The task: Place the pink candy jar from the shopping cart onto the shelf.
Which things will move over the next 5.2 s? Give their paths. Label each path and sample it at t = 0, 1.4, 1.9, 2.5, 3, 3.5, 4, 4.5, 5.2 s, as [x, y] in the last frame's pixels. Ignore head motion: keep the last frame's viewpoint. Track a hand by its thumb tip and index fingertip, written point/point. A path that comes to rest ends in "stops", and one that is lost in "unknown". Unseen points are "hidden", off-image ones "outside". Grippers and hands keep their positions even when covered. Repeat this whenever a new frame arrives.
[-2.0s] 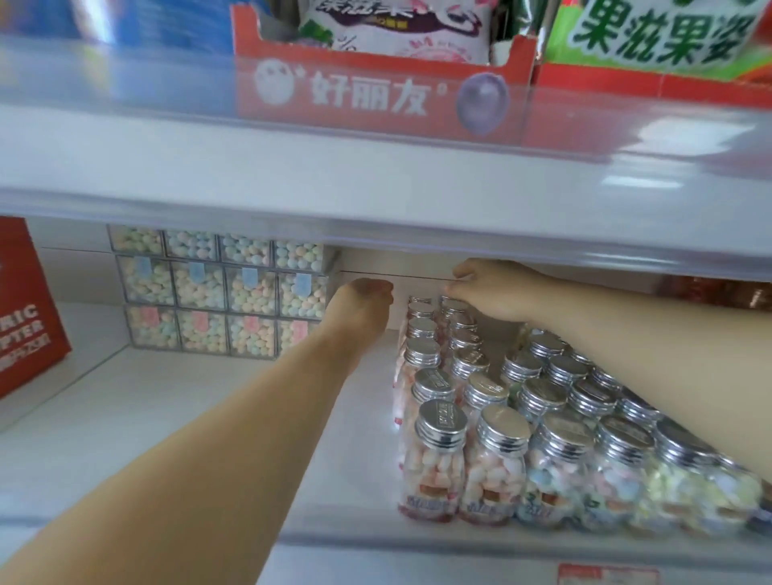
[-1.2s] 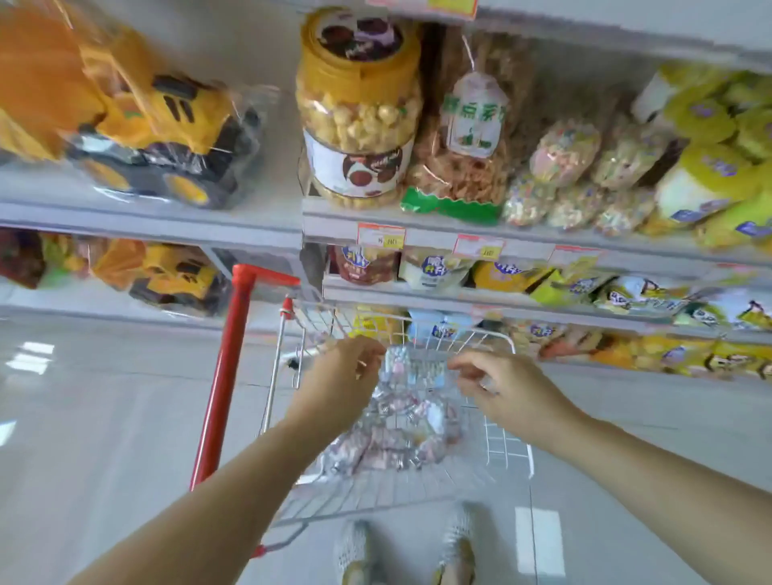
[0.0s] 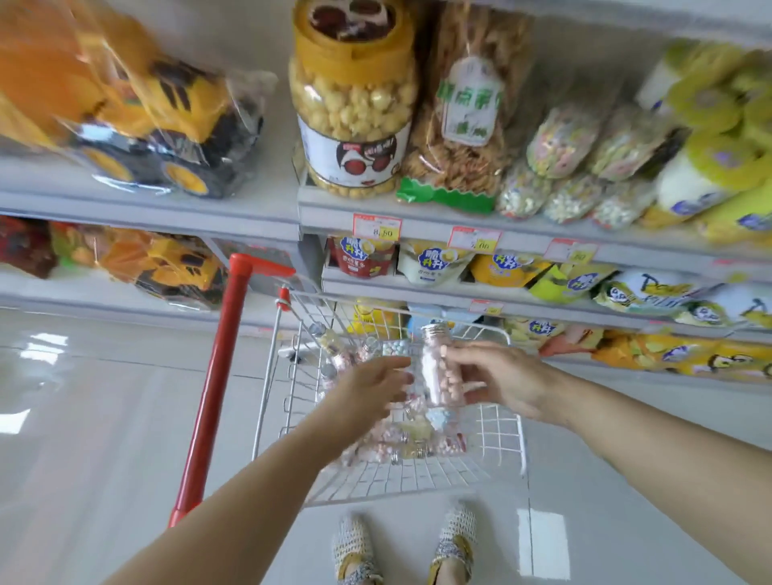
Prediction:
pink candy jar with silver lid: [440, 368] outside outside outside outside outside outside stops
left hand: [404, 379]/[413, 366] outside outside outside outside outside outside outside outside
right hand: [440, 357]/[439, 374] outside outside outside outside outside outside outside outside

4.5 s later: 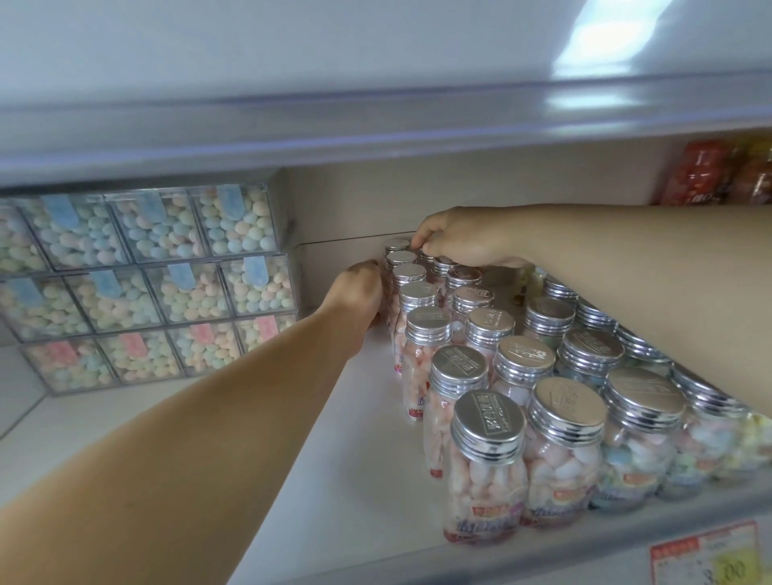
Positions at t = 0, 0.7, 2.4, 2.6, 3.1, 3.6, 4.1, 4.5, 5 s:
left hand: [372, 285]/[401, 281] [375, 295]/[398, 290] [388, 300]/[411, 302] [377, 293]/[403, 299] outside outside outside outside unknown
right hand: [429, 251]/[409, 255] [425, 254]/[432, 265] [427, 248]/[426, 270] [439, 233]/[441, 249] unknown

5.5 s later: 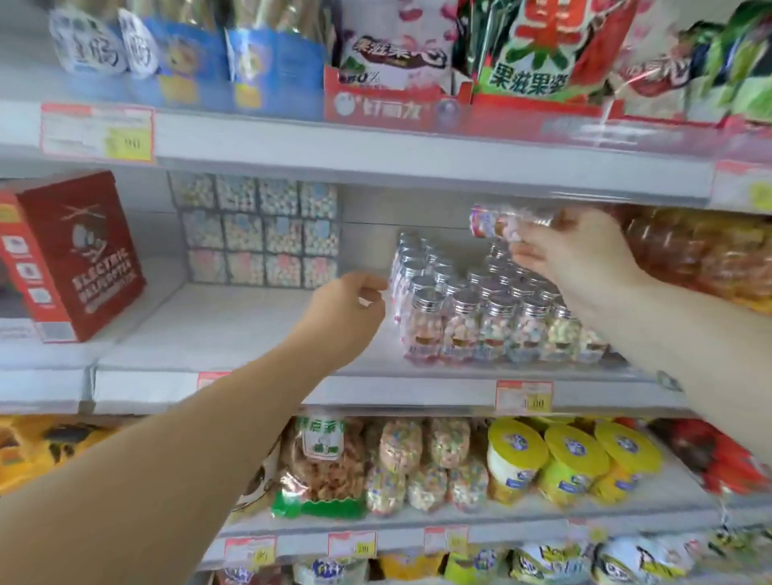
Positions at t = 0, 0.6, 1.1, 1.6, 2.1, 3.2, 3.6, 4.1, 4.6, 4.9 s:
pink candy jar with silver lid: [509, 223] [441, 223] [428, 238] stops
left hand: [377, 297]/[388, 285] [365, 296]/[366, 287] [370, 290]/[366, 282] [369, 290]/[366, 281] [368, 287]/[367, 279] outside outside outside outside outside
right hand: [508, 231]/[521, 225] [445, 223]/[442, 232] [424, 236]/[421, 234] [437, 237]/[429, 236] [437, 222]/[432, 225] outside outside outside outside outside

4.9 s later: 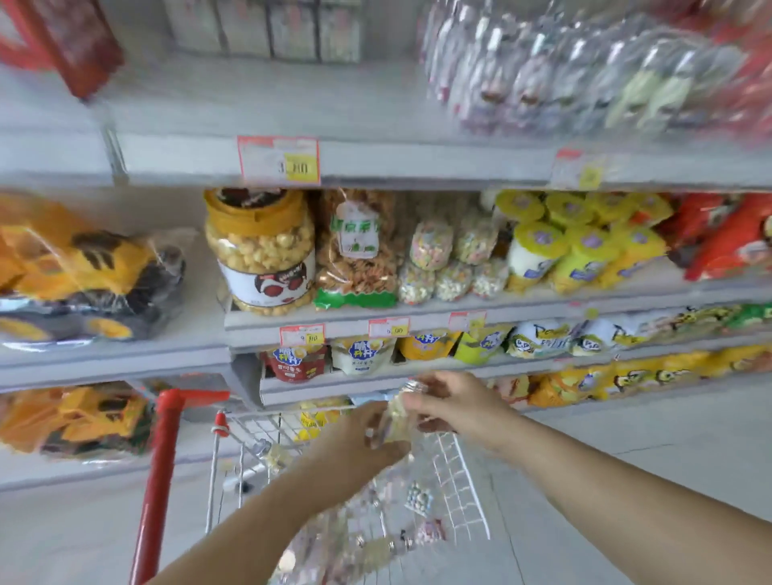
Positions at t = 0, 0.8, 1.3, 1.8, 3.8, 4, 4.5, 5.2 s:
yellow candy jar with silver lid: [399, 417] [692, 117] [764, 70] outside outside outside outside outside
left hand: [412, 446]/[407, 422] [684, 164]/[661, 95] [715, 122]/[734, 48] [653, 2]/outside outside/[577, 3] outside/[570, 4] [553, 0]/[578, 1] outside
right hand: [401, 407]/[403, 392] [709, 115]/[690, 107] outside/[732, 74] outside outside outside outside [565, 13]/[548, 21]

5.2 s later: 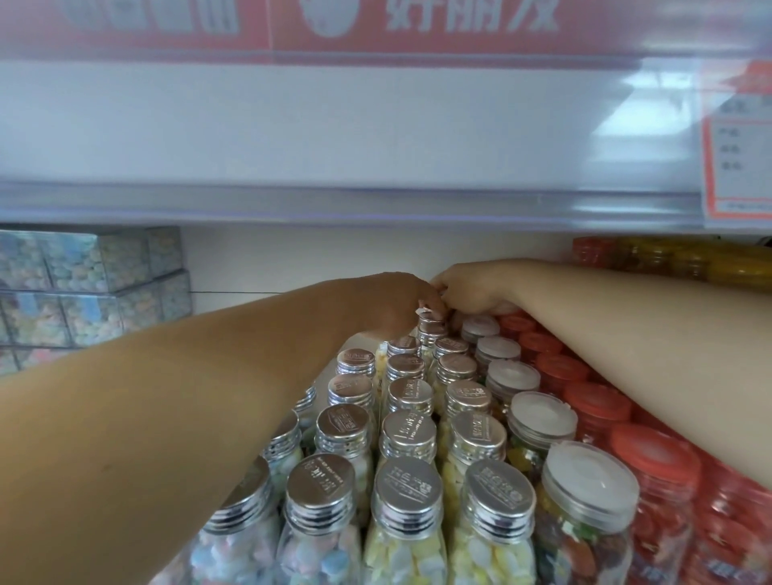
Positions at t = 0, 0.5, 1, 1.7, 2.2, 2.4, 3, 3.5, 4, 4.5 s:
left hand: [407, 313]/[444, 313] [455, 323]/[392, 327] [446, 318]/[390, 330] [330, 394]/[369, 383] unknown
right hand: [444, 318]/[425, 326] [429, 312]/[434, 314] [419, 314]/[431, 315] [413, 399]/[431, 384] unknown

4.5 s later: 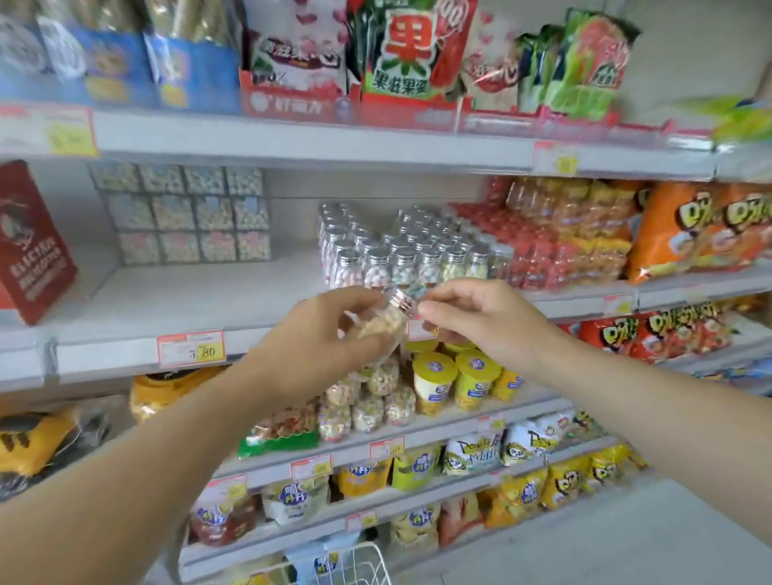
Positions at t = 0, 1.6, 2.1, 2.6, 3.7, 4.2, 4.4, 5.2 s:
yellow candy jar with silver lid: [384, 321] [385, 195] [385, 201] [385, 207] [394, 209] [394, 209] [394, 209] hidden
left hand: [390, 339]/[391, 306] [394, 199]/[386, 186] unknown

